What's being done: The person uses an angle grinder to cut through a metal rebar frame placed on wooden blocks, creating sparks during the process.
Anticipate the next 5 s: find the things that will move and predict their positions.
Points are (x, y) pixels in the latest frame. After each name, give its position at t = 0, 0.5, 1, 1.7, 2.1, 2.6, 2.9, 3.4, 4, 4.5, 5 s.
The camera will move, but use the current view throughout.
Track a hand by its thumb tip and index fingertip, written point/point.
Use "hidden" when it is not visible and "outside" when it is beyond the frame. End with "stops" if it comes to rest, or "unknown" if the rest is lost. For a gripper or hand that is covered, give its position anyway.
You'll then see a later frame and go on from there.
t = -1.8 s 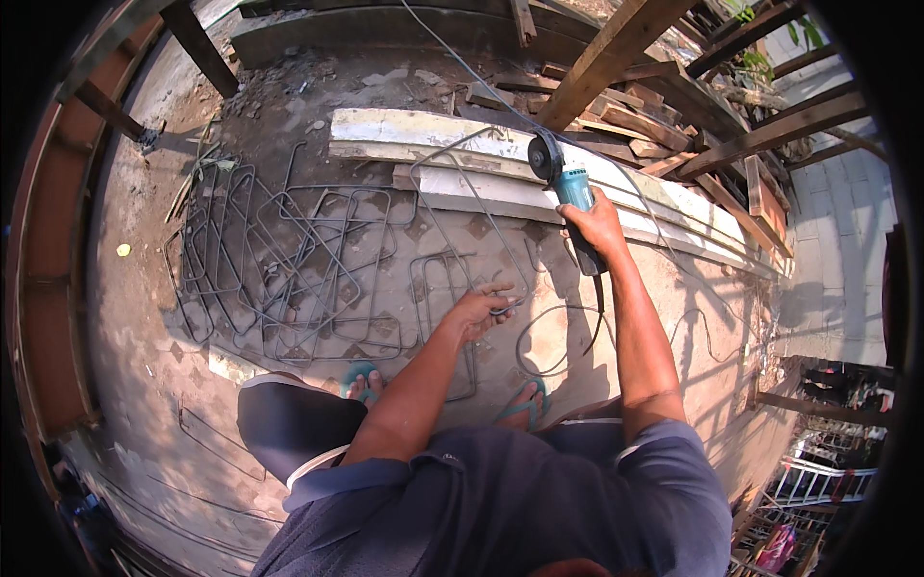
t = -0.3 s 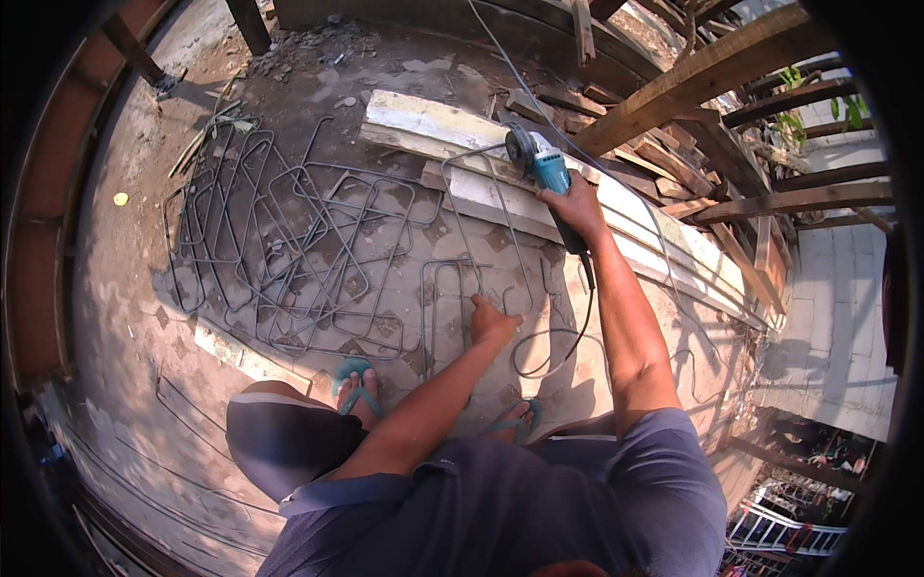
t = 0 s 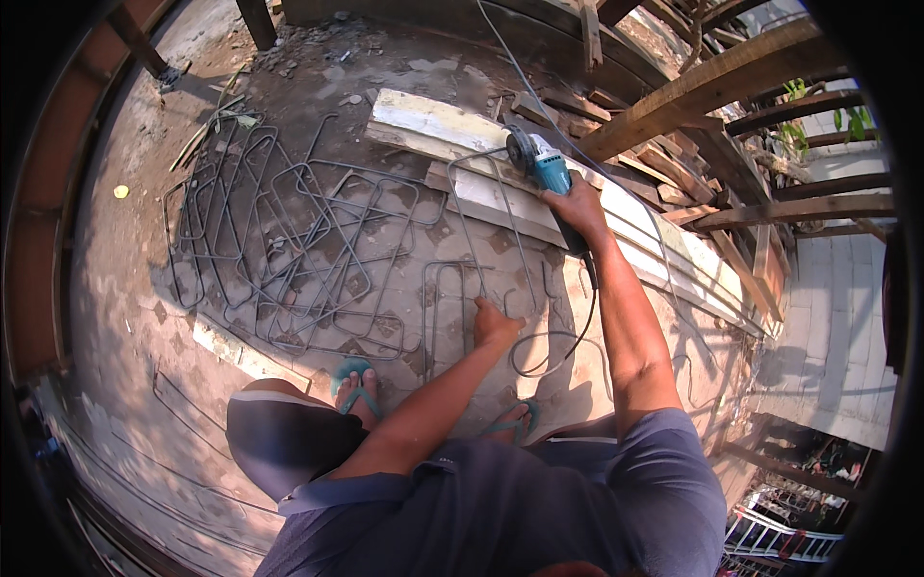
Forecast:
teal angle grinder: (552, 176) (551, 173) (550, 172) (548, 173) (547, 171) (546, 174) (547, 176) (546, 173) (668, 227) (714, 277) (724, 259)
bent rectangular rebar frame: (491, 234) (493, 234) (491, 234) (490, 235) (488, 235) (487, 238) (487, 239) (486, 235) (499, 228) (503, 247) (514, 284)
left hand: (522, 321)/(477, 300) (527, 321)/(481, 303) (525, 320)/(482, 303) (524, 319)/(481, 304) (522, 320)/(479, 306) (516, 321)/(474, 303) (515, 321)/(474, 304) (515, 322)/(472, 307) (508, 307)/(498, 304) (469, 301)/(462, 298) (462, 307)/(458, 312)
right hand: (544, 194)/(565, 182) (543, 193)/(564, 176) (543, 191)/(563, 171) (540, 194)/(561, 175) (538, 192)/(560, 175) (537, 193)/(559, 176) (536, 195)/(559, 179) (538, 196)/(562, 180) (651, 239)/(668, 226) (702, 281)/(706, 270) (713, 267)/(708, 262)

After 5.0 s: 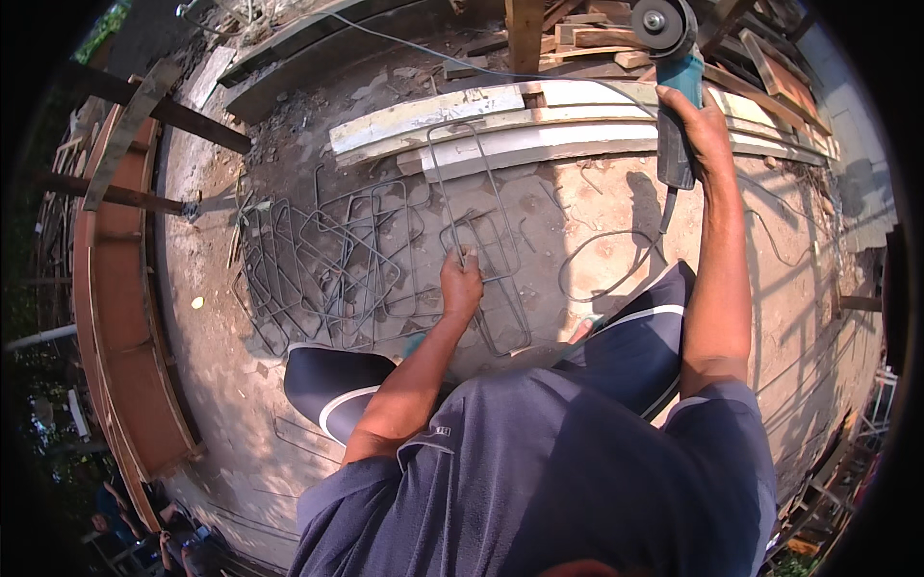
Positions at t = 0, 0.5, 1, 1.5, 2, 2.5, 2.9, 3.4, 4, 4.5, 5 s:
teal angle grinder: (679, 79) (705, 99) (707, 101) (721, 123) (735, 139) (694, 107) (715, 120) (722, 125) (716, 120) (711, 124) (693, 120)
bent rectangular rebar frame: (472, 202) (199, 324) (303, 425) stops
bent rectangular rebar frame: hidden hidden (291, 248) (291, 248) (276, 267) (295, 246) (413, 182) (485, 175) (489, 179) (497, 176) (505, 175)
left hand: (475, 248)/(476, 255) (242, 346)/(240, 341) (316, 439)/(318, 449) (306, 274)/(304, 275) (266, 263)/(262, 258) (289, 193)/(283, 186) (384, 83)/(388, 91) (437, 145)/(436, 142) (500, 227)/(498, 230) (500, 226)/(512, 230) (528, 236)/(536, 239)
right hand: (666, 91)/(672, 94) (688, 106)/(690, 112) (693, 107)/(695, 122) (710, 131)/(710, 146) (723, 145)/(722, 156) (684, 113)/(683, 125) (703, 121)/(702, 133) (710, 123)/(705, 138) (706, 124)/(700, 140) (700, 124)/(695, 136) (683, 122)/(682, 134)

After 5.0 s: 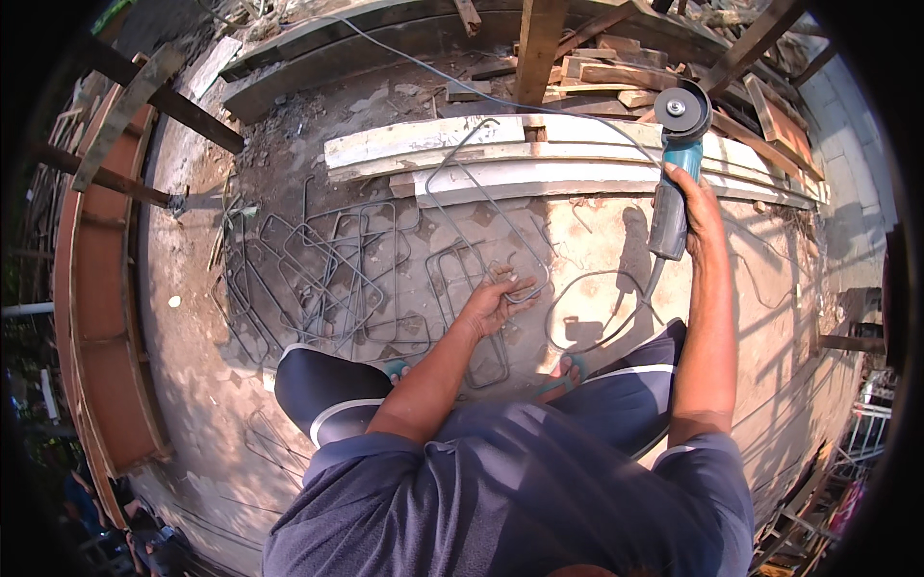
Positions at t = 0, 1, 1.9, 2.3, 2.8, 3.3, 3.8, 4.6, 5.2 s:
teal angle grinder: (681, 162) (620, 166) (504, 144) stops
left hand: (508, 271)/(516, 273) (471, 257)/(492, 276) (487, 261)/(508, 278) (489, 261)/(509, 279) (490, 261)/(510, 279) (488, 261)/(508, 279) (486, 260)/(508, 279) stops
right hand: (671, 164)/(669, 175) (608, 179)/(623, 170) (502, 164)/(521, 140) stops

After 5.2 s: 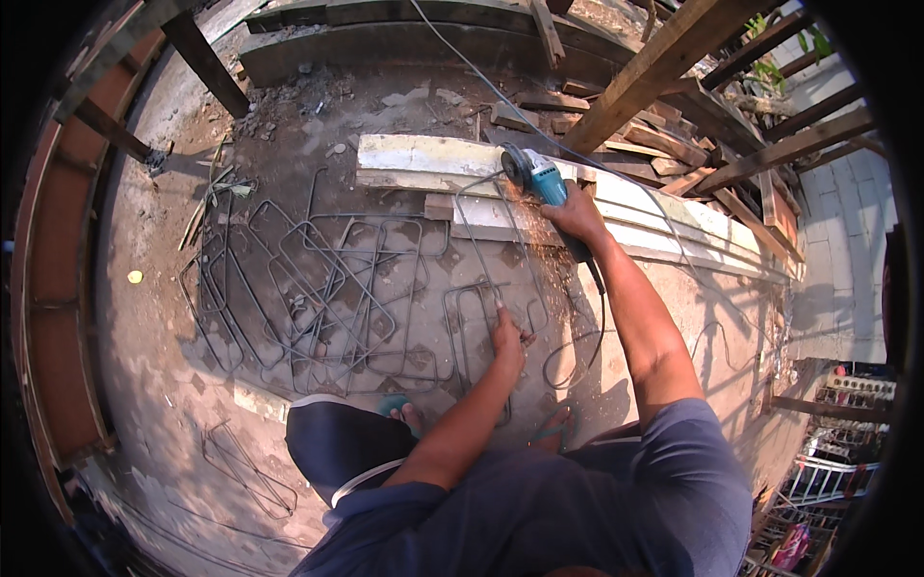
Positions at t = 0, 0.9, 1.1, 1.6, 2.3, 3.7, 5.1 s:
teal angle grinder: (549, 188) (573, 219) (638, 235) (697, 231) (694, 237) (700, 237) (687, 233)
bent rectangular rebar frame: (500, 255) (495, 245) (512, 250) (543, 246) (548, 265) (544, 266) (408, 299)
left hand: (497, 303)/(514, 324) (480, 301)/(494, 320) (500, 313)/(497, 317) (488, 311)/(481, 312) (495, 344)/(488, 328) (494, 334)/(488, 327) (316, 310)/(335, 284)
right hand: (544, 210)/(562, 188) (573, 244)/(593, 222) (628, 255)/(645, 240) (685, 237)/(681, 234) (686, 240)/(681, 237) (691, 242)/(685, 242) (679, 244)/(680, 238)

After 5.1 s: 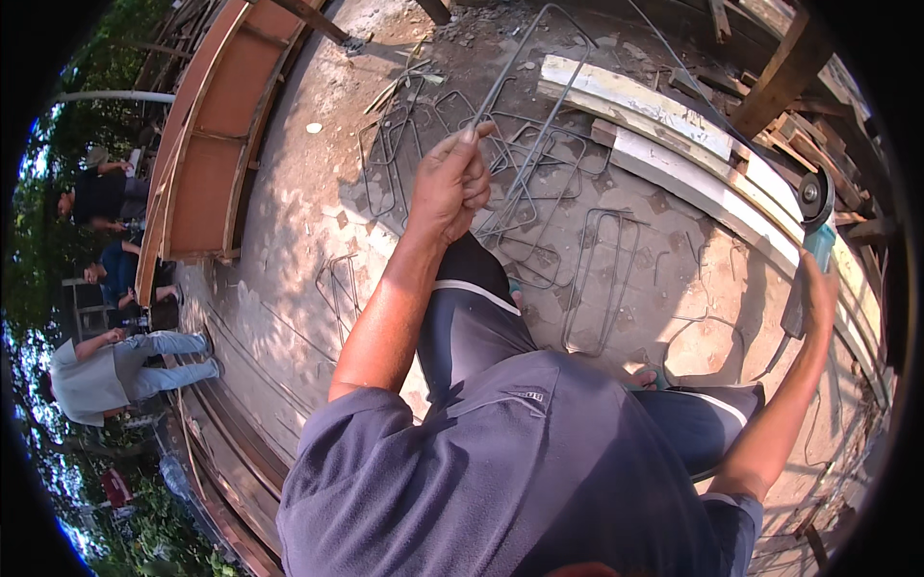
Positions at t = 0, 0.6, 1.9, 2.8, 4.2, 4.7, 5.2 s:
teal angle grinder: (819, 245) (845, 260) (850, 342) (845, 324) (806, 268) (722, 181) (709, 158)
bent rectangular rebar frame: (531, 123) (347, 308) (337, 298) hidden hidden hidden hidden
bent rectangular rebar frame: (380, 173) (380, 173) (380, 173) (399, 165) (666, 199) stops
left hand: (468, 137)/(489, 133) (316, 339)/(323, 338) (478, 159)/(493, 141) (411, 152)/(397, 152) (635, 235)/(645, 254) (643, 241)/(654, 261) (648, 247)/(659, 265)
right hand: (807, 249)/(812, 250) (828, 251)/(821, 263) (845, 332)/(835, 335) (846, 310)/(831, 312) (791, 272)/(801, 271) (712, 197)/(734, 188) (701, 173)/(724, 167)

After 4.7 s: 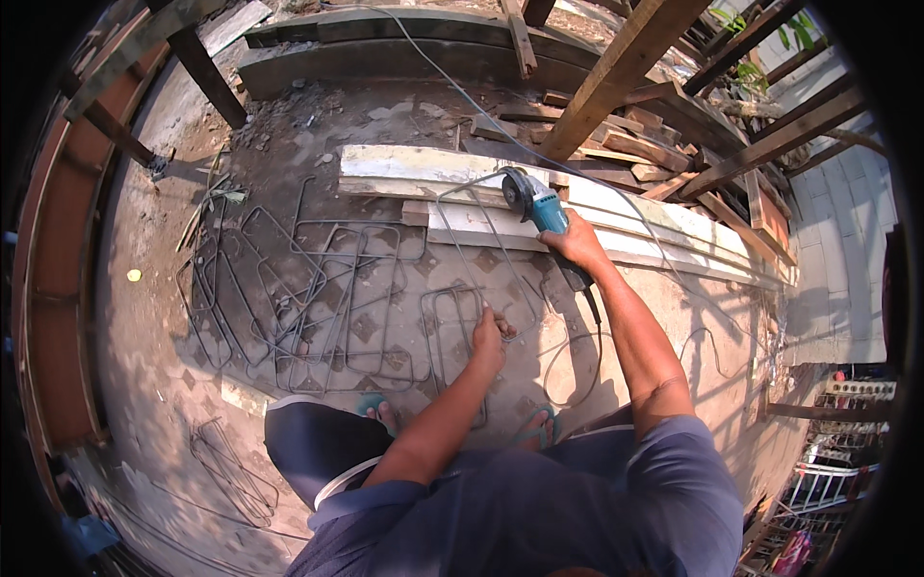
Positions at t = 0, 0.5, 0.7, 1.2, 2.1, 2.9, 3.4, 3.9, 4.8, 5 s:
teal angle grinder: (549, 216) (531, 198) (533, 196) (533, 196) (532, 193) (535, 195) (532, 195) (530, 195) (600, 215) (606, 212)
bent rectangular rebar frame: (491, 252) (492, 257) (492, 258) (493, 259) (493, 259) (495, 260) (489, 260) (487, 264) (463, 197) (466, 266)
left hand: (484, 301)/(501, 314) (490, 305)/(507, 316) (491, 305)/(508, 316) (494, 305)/(514, 317) (496, 306)/(513, 319) (494, 305)/(511, 320) (490, 304)/(508, 320) (489, 308)/(504, 323) (422, 290)/(417, 280) (436, 311)/(428, 301)
right hand: (544, 238)/(562, 217) (526, 217)/(547, 200) (526, 217)/(545, 198) (528, 217)/(546, 196) (528, 216)/(546, 196) (528, 217)/(547, 197) (527, 217)/(546, 196) (526, 217)/(545, 199) (584, 222)/(590, 222) (592, 224)/(596, 224)

